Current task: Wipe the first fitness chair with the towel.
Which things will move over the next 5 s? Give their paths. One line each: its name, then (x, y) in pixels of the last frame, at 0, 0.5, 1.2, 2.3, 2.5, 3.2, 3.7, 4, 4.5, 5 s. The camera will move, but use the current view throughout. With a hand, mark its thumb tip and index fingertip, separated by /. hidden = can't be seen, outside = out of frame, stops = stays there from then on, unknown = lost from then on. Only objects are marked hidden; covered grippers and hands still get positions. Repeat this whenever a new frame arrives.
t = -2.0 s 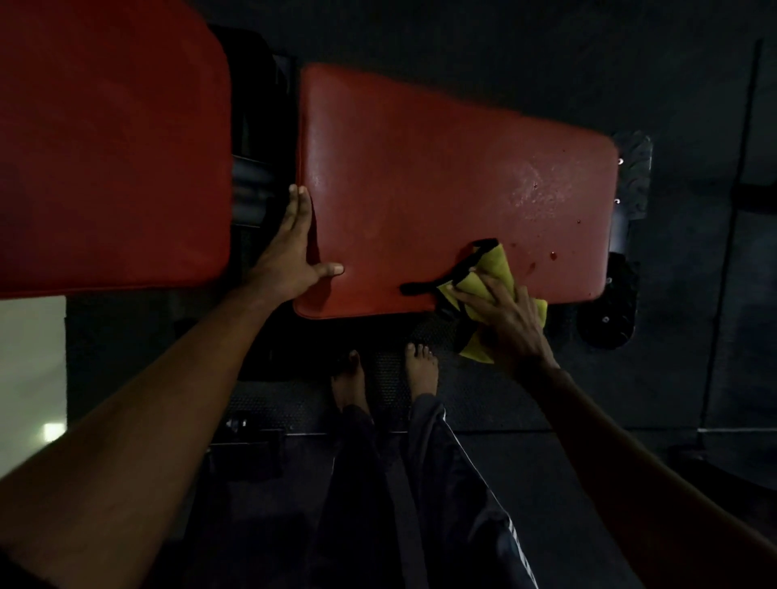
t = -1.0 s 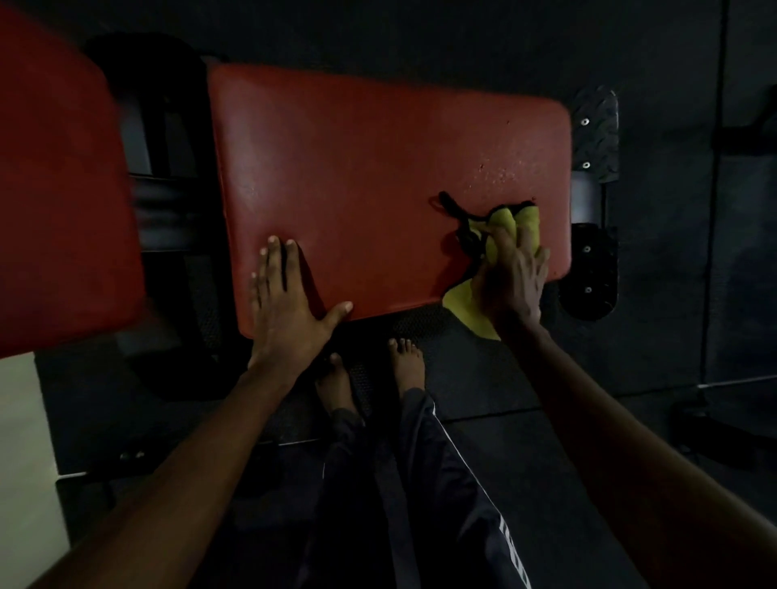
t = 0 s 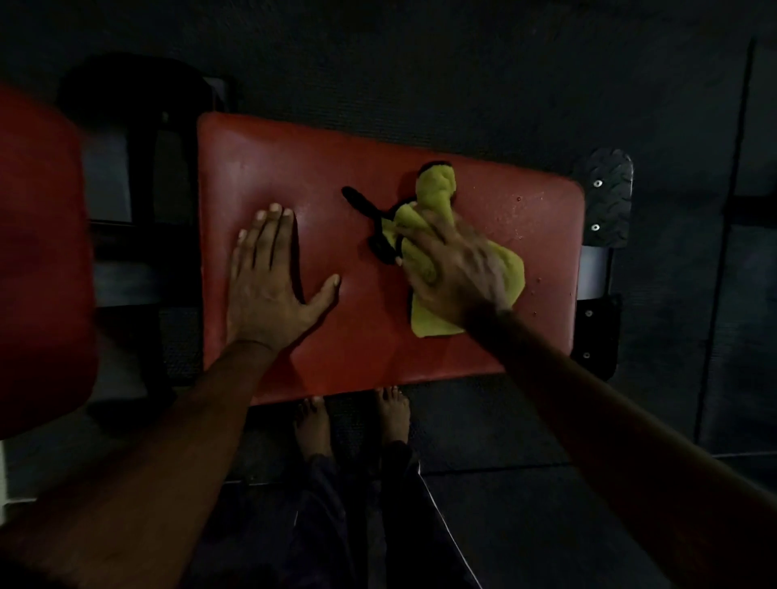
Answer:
yellow towel with black trim: (452, 255) (422, 201) (431, 187) (509, 211) (499, 212) (557, 225) (577, 235) (585, 302) (583, 300) (519, 361)
left hand: (330, 270)/(277, 211) (323, 245)/(242, 199) (324, 249)/(246, 205) (324, 247)/(252, 203) (388, 250)/(344, 183) (448, 253)/(413, 160) (500, 283)/(488, 184) (500, 285)/(489, 182) (497, 287)/(487, 185) (477, 276)/(489, 190)
right hand: (406, 251)/(406, 219) (369, 183)/(374, 148) (390, 179)/(391, 147) (455, 199)/(471, 155) (457, 199)/(485, 134) (533, 212)/(538, 171) (535, 205)/(550, 174) (579, 256)/(598, 244) (568, 258)/(587, 240) (483, 357)/(493, 320)

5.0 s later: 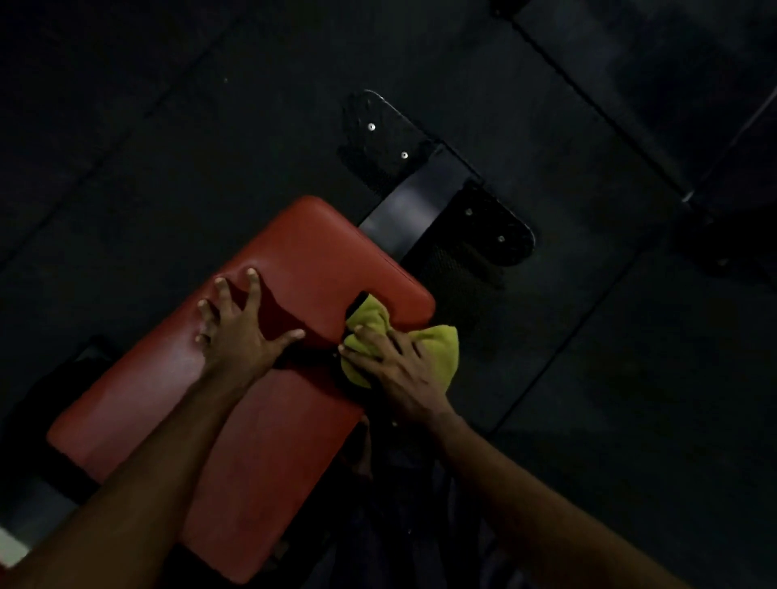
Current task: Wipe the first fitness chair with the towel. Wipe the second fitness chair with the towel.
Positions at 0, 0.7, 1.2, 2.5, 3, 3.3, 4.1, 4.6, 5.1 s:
yellow towel with black trim: (396, 347) (368, 330) (421, 341) (310, 516) outside outside outside hidden hidden
left hand: (305, 331)/(251, 272) (288, 370)/(250, 288) (286, 365)/(249, 285) (289, 380)/(254, 311) (279, 469)/(282, 392) (280, 466)/(282, 391) outside/(605, 183) unknown
right hand: (367, 374)/(348, 344) (341, 323)/(321, 292) (408, 329)/(421, 291) (309, 483)/(340, 460) (263, 550)/(299, 524) (248, 583)/(283, 547) outside unknown

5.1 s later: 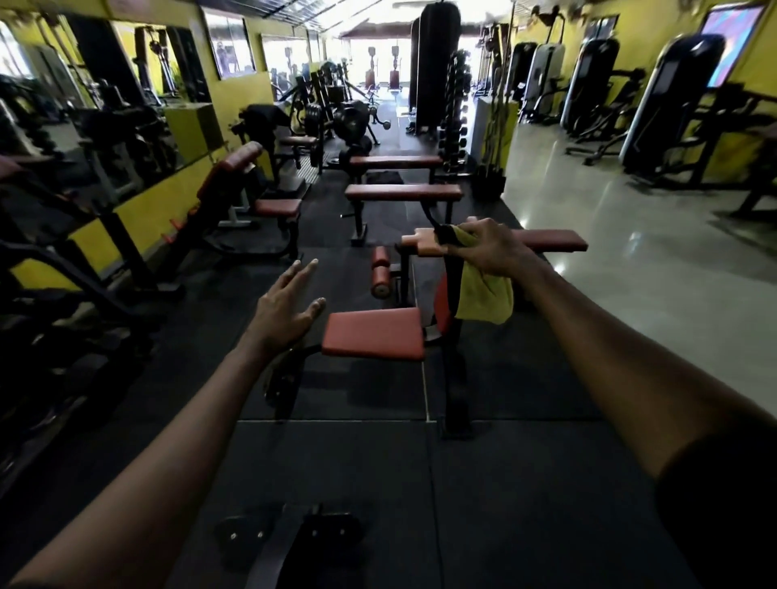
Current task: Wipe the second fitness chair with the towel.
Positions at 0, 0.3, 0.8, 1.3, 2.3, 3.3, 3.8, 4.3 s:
yellow towel with black trim: (480, 277) (503, 245) (513, 194) (518, 195) (487, 231) (482, 231) (475, 234) (468, 236)
left hand: (322, 302)/(313, 261) (367, 263)/(360, 226) (413, 205)/(411, 179) (451, 196)/(455, 177) (462, 225)/(471, 218) (443, 257)/(455, 246) (443, 264)/(453, 255) (440, 287)/(447, 271)
right hand: (442, 249)/(444, 245) (474, 216)/(476, 211) (491, 173)/(499, 171) (502, 177)/(509, 173) (473, 221)/(486, 219) (472, 232)/(481, 219) unknown

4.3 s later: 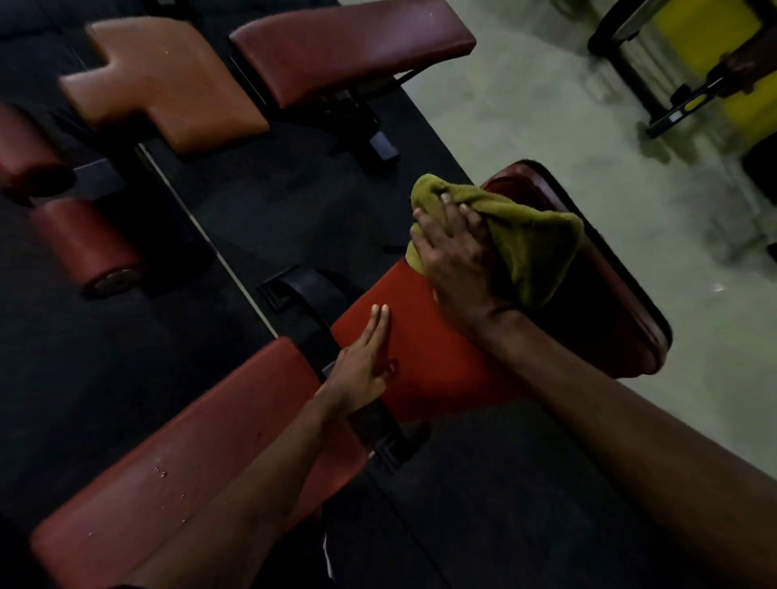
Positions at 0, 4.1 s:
yellow towel with black trim: (495, 240) (451, 428)
left hand: (393, 370)/(385, 306) (406, 319)/(389, 281)
right hand: (449, 248)/(438, 253) (418, 435)/(424, 387)

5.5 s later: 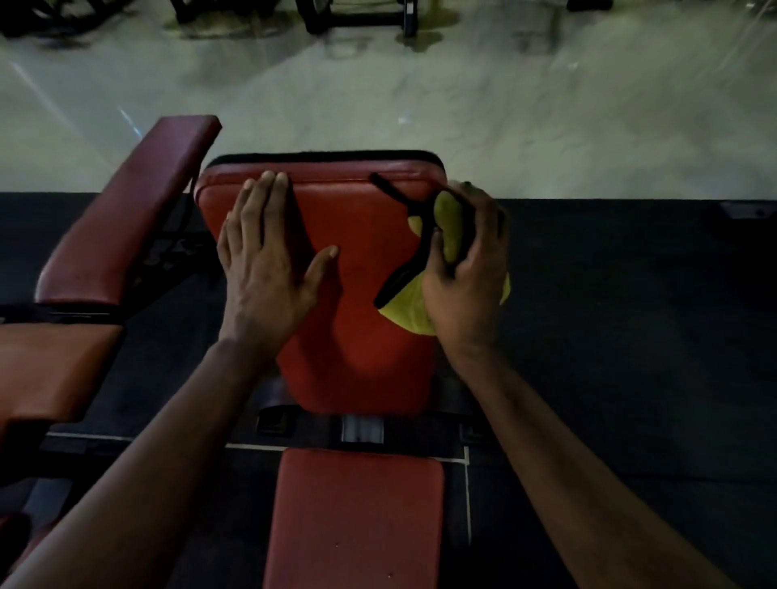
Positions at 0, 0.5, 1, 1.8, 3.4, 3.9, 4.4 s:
yellow towel with black trim: (439, 261) (454, 192) (419, 198) (376, 191) (397, 427) (386, 415) (373, 401)
left hand: (331, 242)/(270, 176) (331, 246)/(269, 182) (327, 247)/(268, 183) (291, 301)/(250, 235) (311, 409)/(298, 359) unknown
right hand: (440, 229)/(457, 191) (414, 165)/(438, 131) (374, 201)/(375, 135) (326, 218)/(285, 185) (403, 422)/(429, 410) unknown

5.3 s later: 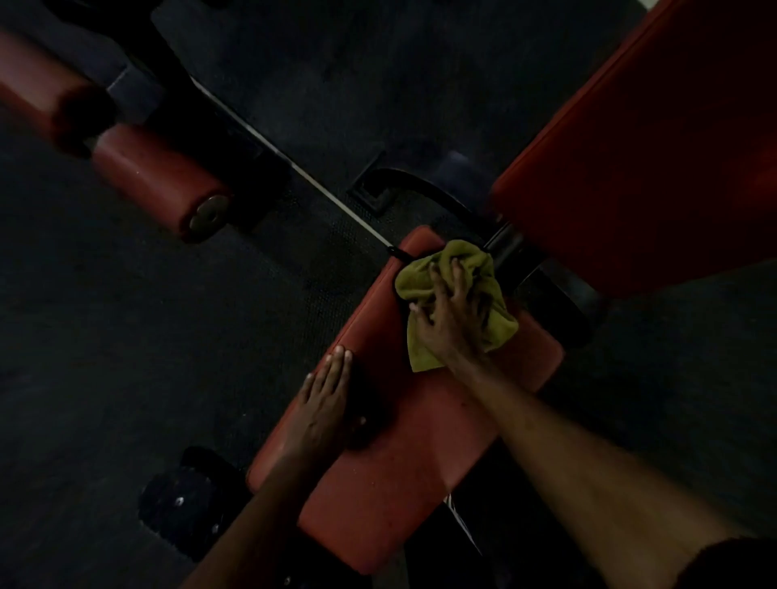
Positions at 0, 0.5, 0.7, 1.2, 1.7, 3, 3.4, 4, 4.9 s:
yellow towel with black trim: (453, 301) (416, 281) (401, 284) (482, 315) (472, 282) (506, 340) (532, 387) (508, 420) (471, 418)
left hand: (361, 426)/(343, 356) (363, 417)/(338, 356) (363, 414)/(337, 356) (387, 390)/(360, 325) (389, 393)/(361, 322) (385, 396)/(357, 320) (384, 396)/(357, 319) (384, 397)/(358, 319) (344, 413)/(320, 352)
right hand: (414, 340)/(426, 305) (388, 291)/(396, 251) (368, 314)/(365, 281) (451, 315)/(470, 284) (447, 286)/(453, 251) (482, 346)/(497, 311) (512, 374)/(536, 352) (485, 412)/(502, 374) (427, 405)/(458, 376)

